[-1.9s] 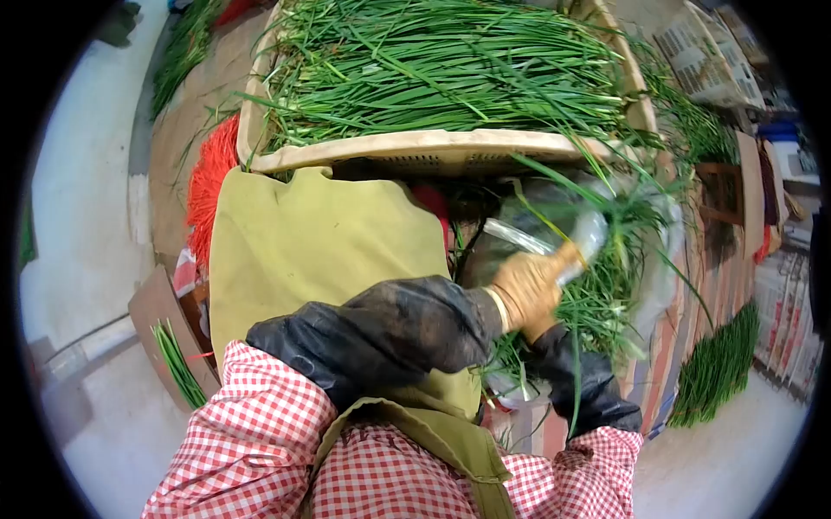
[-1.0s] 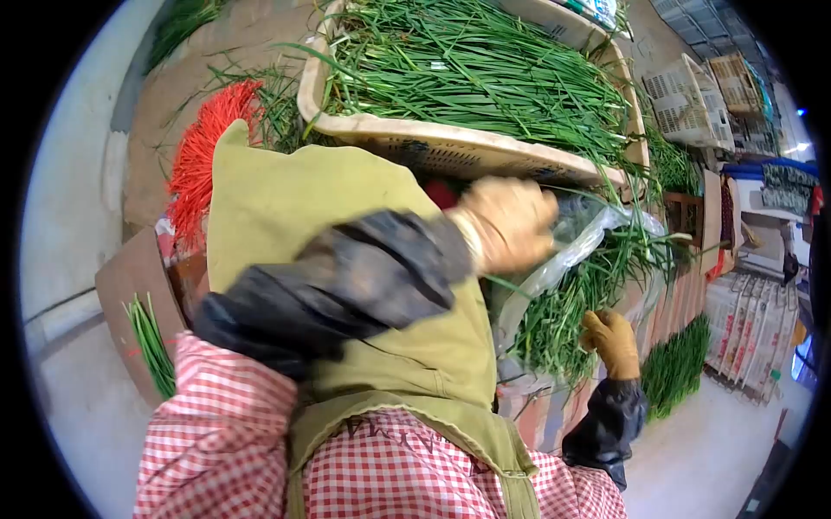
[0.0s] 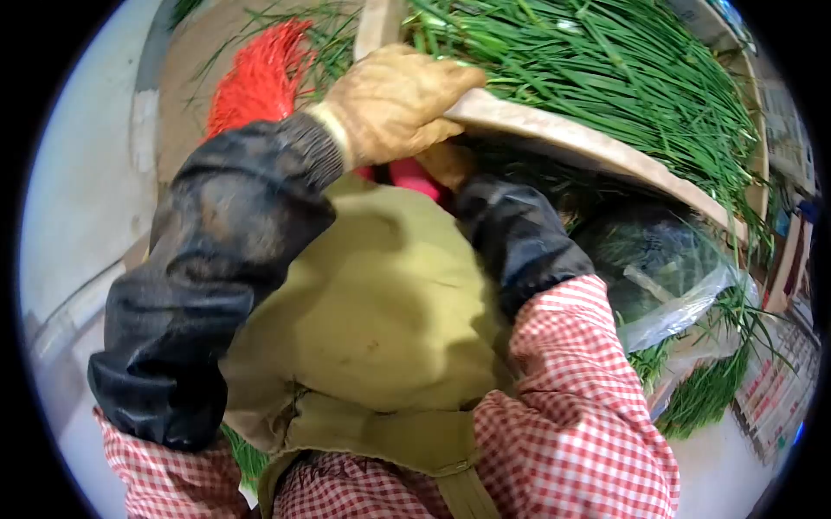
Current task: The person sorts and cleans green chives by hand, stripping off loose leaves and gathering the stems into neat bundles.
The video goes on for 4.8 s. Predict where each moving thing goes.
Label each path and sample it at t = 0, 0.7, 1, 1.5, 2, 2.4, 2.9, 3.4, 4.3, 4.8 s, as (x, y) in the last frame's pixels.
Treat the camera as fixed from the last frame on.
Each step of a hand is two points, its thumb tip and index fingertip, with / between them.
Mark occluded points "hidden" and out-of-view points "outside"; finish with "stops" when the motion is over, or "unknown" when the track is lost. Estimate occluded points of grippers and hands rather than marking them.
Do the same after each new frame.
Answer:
bundle of red tying strings: (260, 78) (260, 78) (247, 101) (241, 90) (127, 153) (165, 207) (165, 209) (172, 208) (172, 200) (152, 197)
clump of loose chive scraps: (331, 45) (331, 45) (331, 45) (331, 45) (331, 45) (331, 45) (331, 45) (313, 68) (345, 120) (548, 210)
left hand: (450, 123)/(482, 72) (327, 85)/(339, 67) (280, 134)/(299, 119) (210, 96)/(209, 66) (85, 213)/(86, 208) (137, 233)/(129, 231) (135, 236)/(128, 231) (137, 237)/(129, 234) (129, 230)/(120, 231) (76, 230)/(79, 222)
right hand: (410, 155)/(405, 135) (346, 161)/(354, 158) (334, 174)/(339, 172) (348, 167)/(356, 167) (265, 169)/(270, 166) (268, 166)/(263, 164) (208, 160)/(203, 159) (316, 22)/(326, 7) (392, 149)/(392, 123) (548, 230)/(555, 223)

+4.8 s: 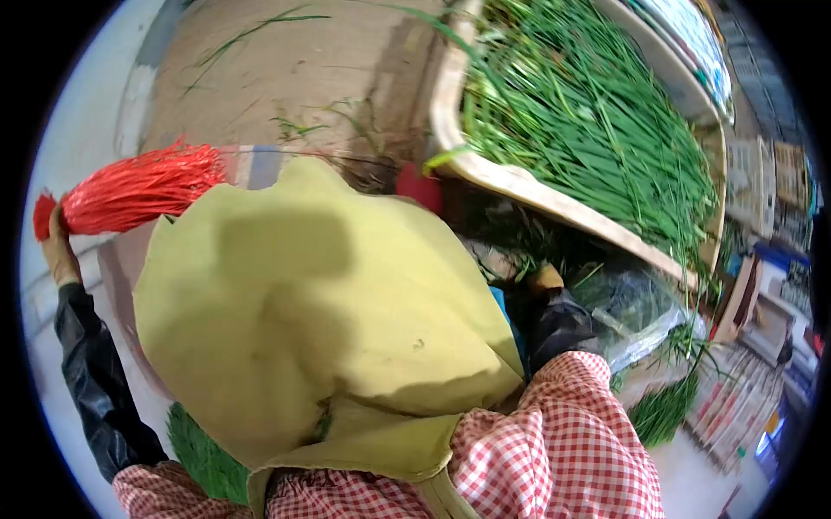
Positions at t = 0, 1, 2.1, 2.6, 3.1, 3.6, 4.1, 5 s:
bundle of red tying strings: (136, 188) (228, 111) (264, 107) stops
clear plastic bag of chive scraps: (636, 318) (636, 318) (621, 362) (635, 338) (601, 360) (608, 353) stops
clump of loose chive scraps: (522, 253) (538, 260) (573, 341) hidden hidden hidden hidden hidden
left hand: (55, 208)/(59, 199) (121, 74)/(124, 84) (624, 340)/(623, 324) (610, 368)/(610, 342) (587, 398)/(593, 371) (309, 283)/(291, 203) (238, 239)/(245, 198) (656, 419)/(694, 373)
right hand: (521, 272)/(527, 265) (518, 265)/(525, 258) (572, 389)/(588, 377) (575, 304)/(577, 305) (639, 375)/(640, 380) (522, 250)/(548, 259) (510, 257)/(537, 255) (698, 449)/(699, 440)

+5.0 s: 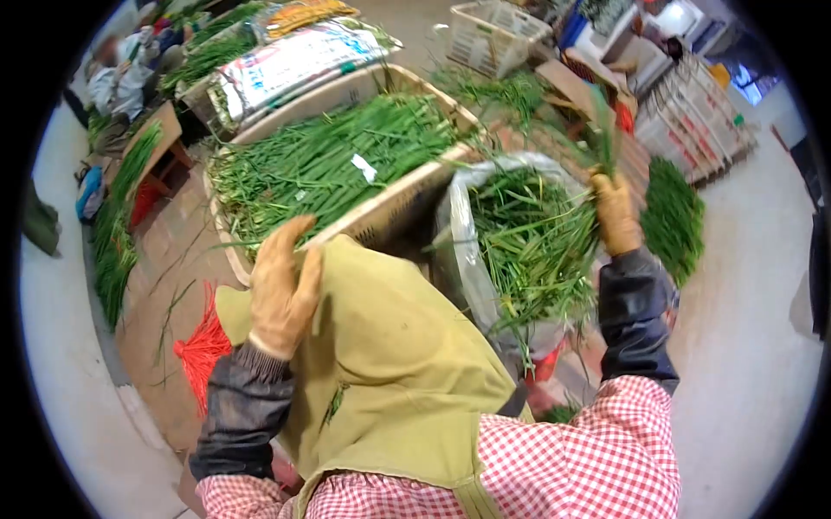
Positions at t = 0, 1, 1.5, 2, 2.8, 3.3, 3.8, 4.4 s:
clear plastic bag of chive scraps: (519, 247) (517, 226) (508, 237) (508, 246) stops
small white paper tag: (364, 167) (364, 167) (364, 167) (364, 167) (364, 167) (448, 169) hidden hidden
left hand: (317, 251)/(306, 220) (464, 239)/(463, 227) (463, 233)/(445, 229) (442, 240)/(437, 236) (323, 196)/(319, 197) (322, 187)/(318, 187) (390, 148)/(357, 114) (367, 152)/(365, 126)
right hand: (595, 174)/(589, 171) (434, 247)/(435, 242) (498, 137)/(531, 133) (512, 142)/(506, 152) (387, 146)/(404, 152) (448, 178)/(453, 188) (418, 151)/(421, 152) (416, 147)/(420, 149)

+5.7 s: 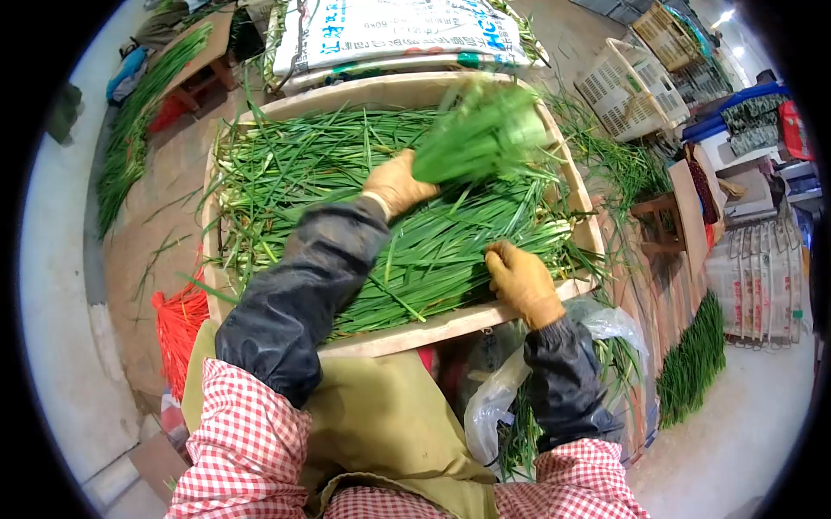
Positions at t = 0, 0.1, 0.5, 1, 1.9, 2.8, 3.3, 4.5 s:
bunch of green chives: (454, 149) (474, 193) (473, 180) (435, 140) (468, 183) (416, 141) (448, 165) (400, 152)
left hand: (436, 189)/(415, 162) (451, 228)/(427, 182) (443, 222)/(423, 170) (422, 184)/(403, 172) (449, 222)/(417, 177) (386, 181)/(387, 173) (436, 176)/(422, 178) (410, 189)/(415, 181)
right hand: (492, 255)/(493, 251) (492, 271)/(495, 257) (507, 251)/(505, 249) (526, 144)/(543, 171) (609, 425)/(603, 427) (518, 424)/(515, 418) (489, 195)/(497, 202) (415, 155)/(409, 167)

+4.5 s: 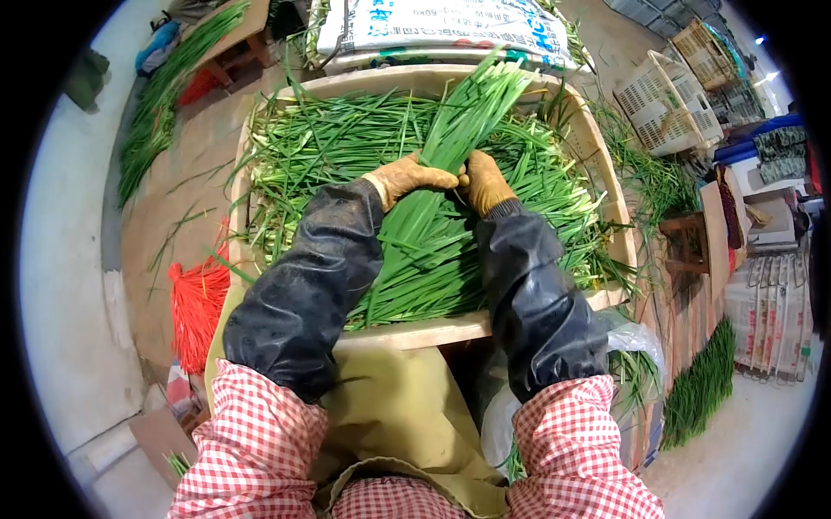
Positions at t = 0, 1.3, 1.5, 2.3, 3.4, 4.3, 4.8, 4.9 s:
bunch of green chives: (448, 143) (189, 475) (206, 449) (161, 390) (74, 273) hidden (298, 494) (310, 503)
left hand: (458, 181)/(462, 174) (156, 466)/(167, 447) (162, 434)/(171, 419) (232, 405)/(250, 399) (209, 379)/(200, 378) (162, 483)/(189, 475) outside outside
right hand: (458, 148)/(450, 159) (187, 334)/(206, 290) (159, 445)/(192, 422) (110, 375)/(108, 364) unknown

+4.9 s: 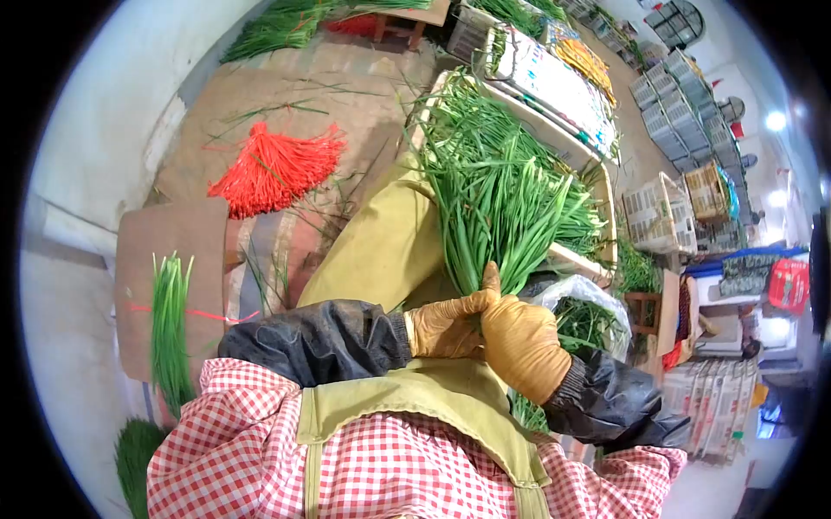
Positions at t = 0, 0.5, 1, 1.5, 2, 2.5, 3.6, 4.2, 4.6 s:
bunch of green chives: (493, 231) (497, 286) (538, 277) (603, 322) (462, 333) (459, 314) (476, 315) (480, 308) (482, 308)
left hand: (490, 297)/(522, 315) (477, 337)/(491, 341) (467, 313)/(465, 287) (632, 251)/(633, 240) (346, 304)/(403, 286) (341, 282)/(404, 272) (357, 274)/(422, 279) (377, 296)/(432, 263) (391, 300)/(437, 262)
right hand: (492, 334)/(500, 274) (566, 367)/(530, 348) (575, 311)/(542, 268) (599, 335)/(599, 306) (627, 377)/(620, 383) (582, 357)/(578, 350) (555, 344)/(558, 342) (559, 287)/(548, 290) (586, 325)/(573, 318)

